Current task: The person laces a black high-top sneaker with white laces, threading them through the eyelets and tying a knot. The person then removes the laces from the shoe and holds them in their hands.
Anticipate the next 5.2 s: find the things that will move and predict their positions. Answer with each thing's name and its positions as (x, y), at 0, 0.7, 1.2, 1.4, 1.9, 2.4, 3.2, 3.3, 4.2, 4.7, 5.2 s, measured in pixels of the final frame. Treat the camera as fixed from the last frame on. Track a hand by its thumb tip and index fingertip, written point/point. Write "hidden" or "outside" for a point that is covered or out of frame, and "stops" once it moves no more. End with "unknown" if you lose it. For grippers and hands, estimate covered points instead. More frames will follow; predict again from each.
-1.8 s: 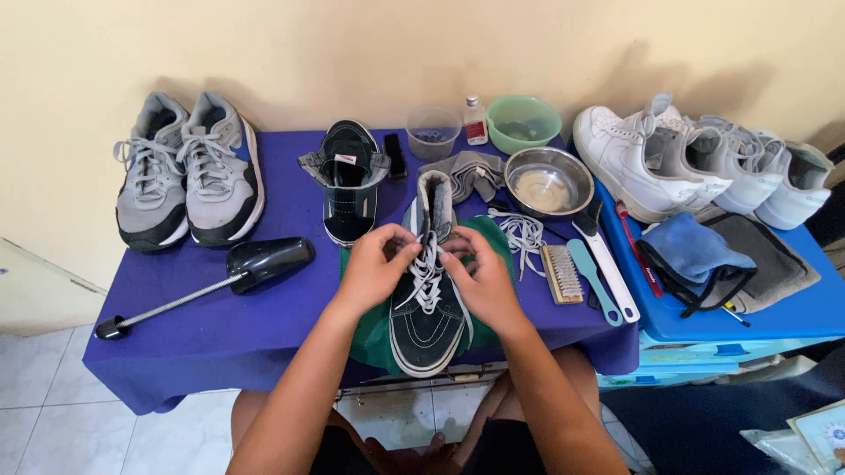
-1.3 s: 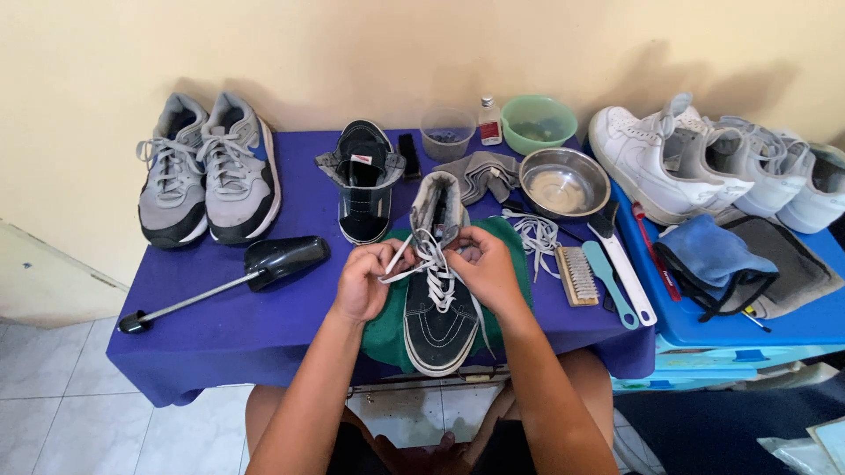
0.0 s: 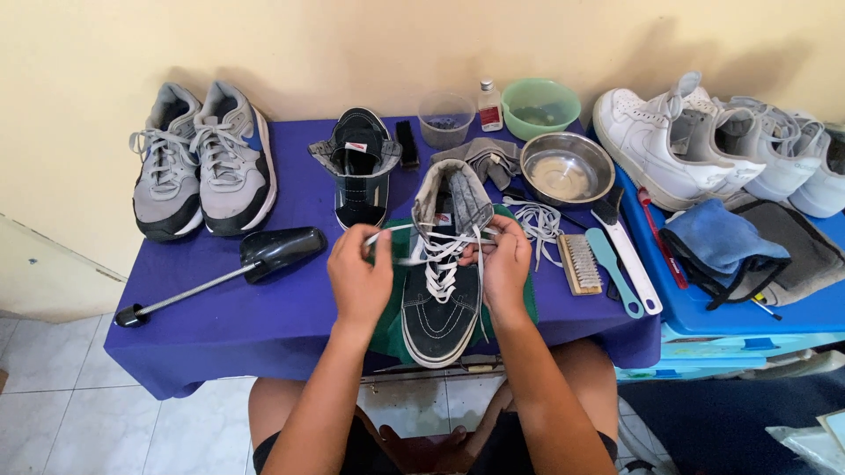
left hand: (385, 234)/(383, 237) (426, 236)/(436, 207) (430, 230)/(431, 230) (411, 224)/(412, 223) (450, 248)/(473, 224) (428, 232)/(441, 224) (414, 229)/(440, 206) (414, 228)/(441, 203) (436, 241)/(427, 245) (407, 239)/(394, 225) (403, 226)/(402, 232)
right hand: (495, 235)/(485, 222) (473, 233)/(473, 225) (477, 229)/(463, 222) (489, 230)/(473, 221) (460, 232)/(455, 230) (536, 227)/(534, 222) (529, 232)/(529, 232) (506, 222)/(508, 220) (448, 240)/(452, 228) (474, 227)/(463, 217) (478, 225)/(467, 211)

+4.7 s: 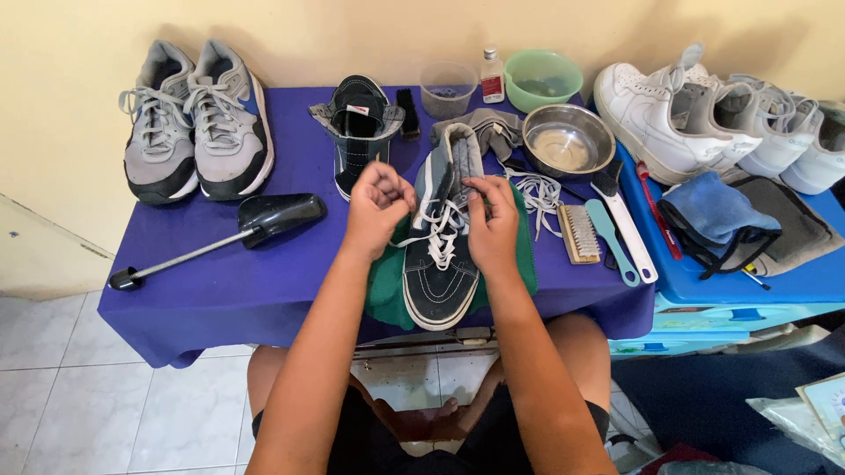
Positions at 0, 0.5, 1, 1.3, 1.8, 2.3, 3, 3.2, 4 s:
left hand: (408, 204)/(396, 188) (405, 189)/(404, 196) (423, 197)/(427, 194) (352, 169)/(358, 173) (409, 186)/(416, 190) (406, 201)/(430, 179) (342, 179)/(345, 173) (366, 194)/(369, 159) (398, 178)/(398, 161)
right hand: (476, 192)/(465, 181) (481, 189)/(470, 175) (481, 187)/(470, 172) (483, 188)/(473, 173) (484, 189)/(472, 174) (472, 192)/(474, 168) (479, 191)/(478, 165) (475, 193)/(475, 167) (474, 203)/(471, 171)

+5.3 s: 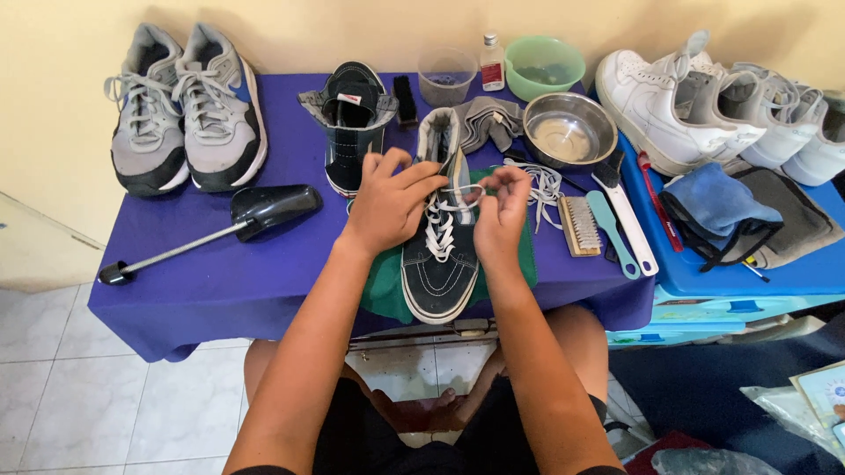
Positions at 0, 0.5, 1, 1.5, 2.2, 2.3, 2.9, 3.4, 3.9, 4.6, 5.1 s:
white shoelace: (444, 222) (442, 219) (446, 217) (443, 221) (439, 229) (440, 230) (436, 226) (429, 224) (426, 222) (432, 230) (412, 228)
left hand: (422, 189)/(445, 183) (408, 183)/(444, 176) (415, 185)/(450, 172) (414, 184)/(450, 170) (416, 188)/(414, 171) (421, 194)/(418, 194) (411, 201)/(412, 204) (406, 202)/(413, 182) (381, 186)/(393, 176) (415, 199)/(421, 186) (320, 245)/(300, 223)
right hand: (485, 196)/(499, 173) (504, 182)/(523, 170) (523, 181)/(529, 181) (480, 179)/(483, 173) (456, 203)/(449, 192) (455, 204)/(449, 196) (454, 208)/(452, 206) (463, 197)/(456, 188) (447, 203)/(454, 188) (447, 192)/(451, 163) (470, 184)/(453, 167)

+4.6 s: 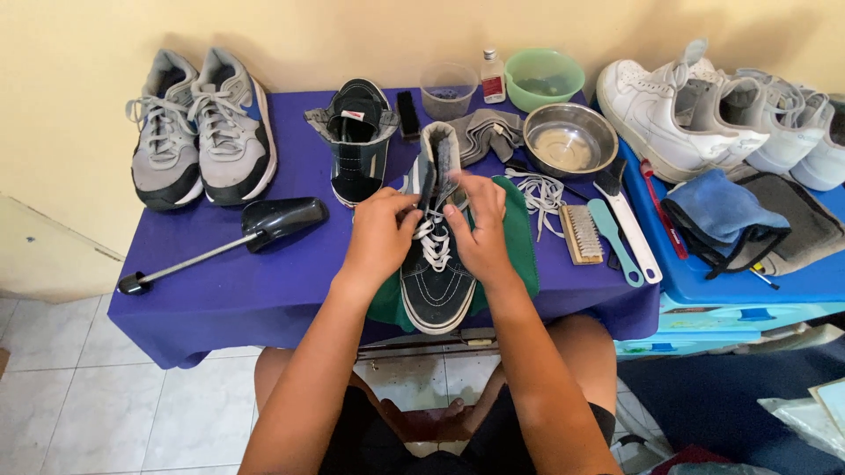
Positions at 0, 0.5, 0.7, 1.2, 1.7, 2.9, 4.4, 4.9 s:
white shoelace: (433, 240) (414, 239) (428, 242) (412, 238) (433, 239) (436, 251) (442, 237) (438, 240)
left hand: (416, 211)/(421, 198) (324, 256)/(305, 235) (391, 219)/(403, 193) (316, 253)/(316, 259) (414, 220)/(421, 199) (461, 187)/(431, 195) (430, 158)/(431, 188) (430, 156)/(429, 192)
right hand: (446, 203)/(450, 175) (468, 195)/(452, 180) (465, 197)/(449, 182) (475, 195)/(458, 182) (457, 205)/(449, 183) (439, 226)/(452, 213) (473, 201)/(477, 186) (453, 212)/(454, 187)

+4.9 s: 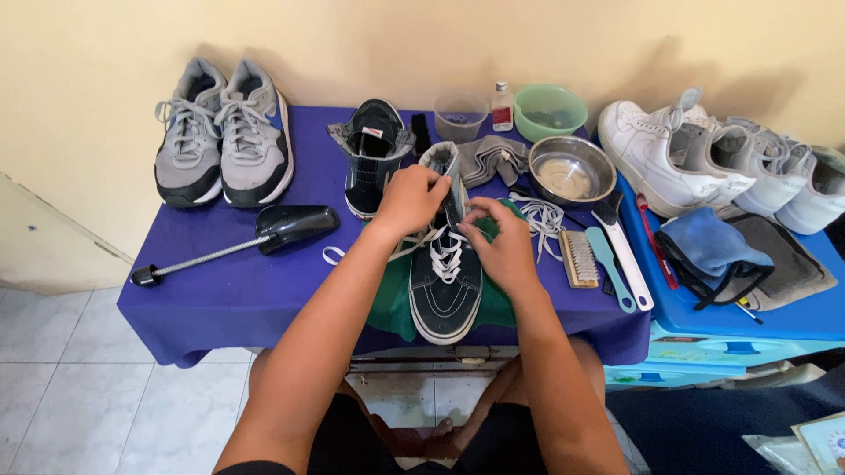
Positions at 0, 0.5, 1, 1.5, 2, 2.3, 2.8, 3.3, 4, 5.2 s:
white shoelace: (445, 253) (446, 252) (451, 250) (450, 253) (452, 255) (449, 259) (452, 254) (446, 256) (436, 253) (436, 238)
left hand: (444, 174)/(441, 207) (449, 172)/(445, 202) (448, 171)/(444, 202) (450, 175)/(447, 198) (445, 239)/(433, 243) (436, 242)/(431, 246) (426, 241)/(420, 226) (423, 242)/(424, 242) (421, 247)/(409, 274) (429, 247)/(422, 238)
right hand: (462, 228)/(465, 204) (463, 229)/(463, 205) (492, 221)/(491, 196) (494, 214)/(497, 209) (466, 244)/(468, 235) (454, 242)/(462, 229) (486, 243)/(494, 224) (455, 239)/(462, 233) (440, 245)/(454, 234) (438, 237)/(456, 231)

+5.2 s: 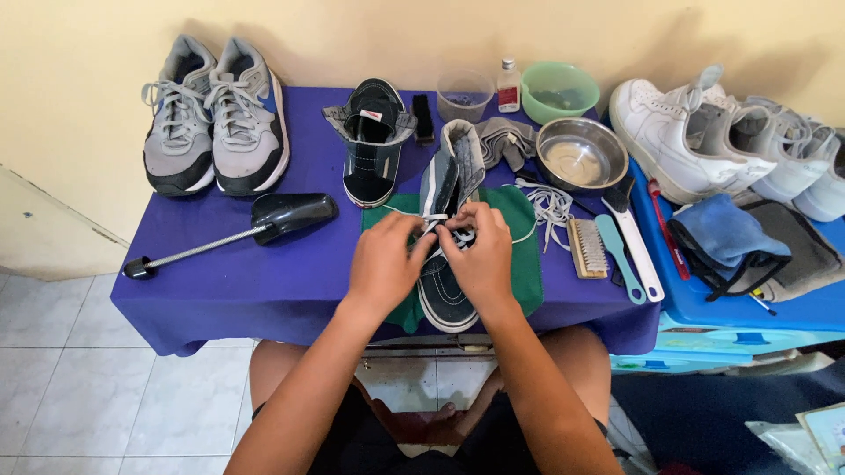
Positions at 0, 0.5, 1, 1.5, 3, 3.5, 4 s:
white shoelace: (438, 230) (404, 246) (442, 229) (417, 238) (445, 232) stops
left hand: (430, 239)/(424, 229) (317, 259)/(314, 265) (434, 225)/(439, 219) (369, 249)/(370, 249) (429, 231)/(438, 223) (422, 234)/(432, 225) (436, 226)/(431, 225)
right hand: (440, 228)/(459, 222) (445, 228)/(464, 224) (445, 229)/(460, 224) (447, 230)/(461, 227) (448, 231)/(465, 227) (450, 229)/(466, 227) (462, 231)/(468, 196)

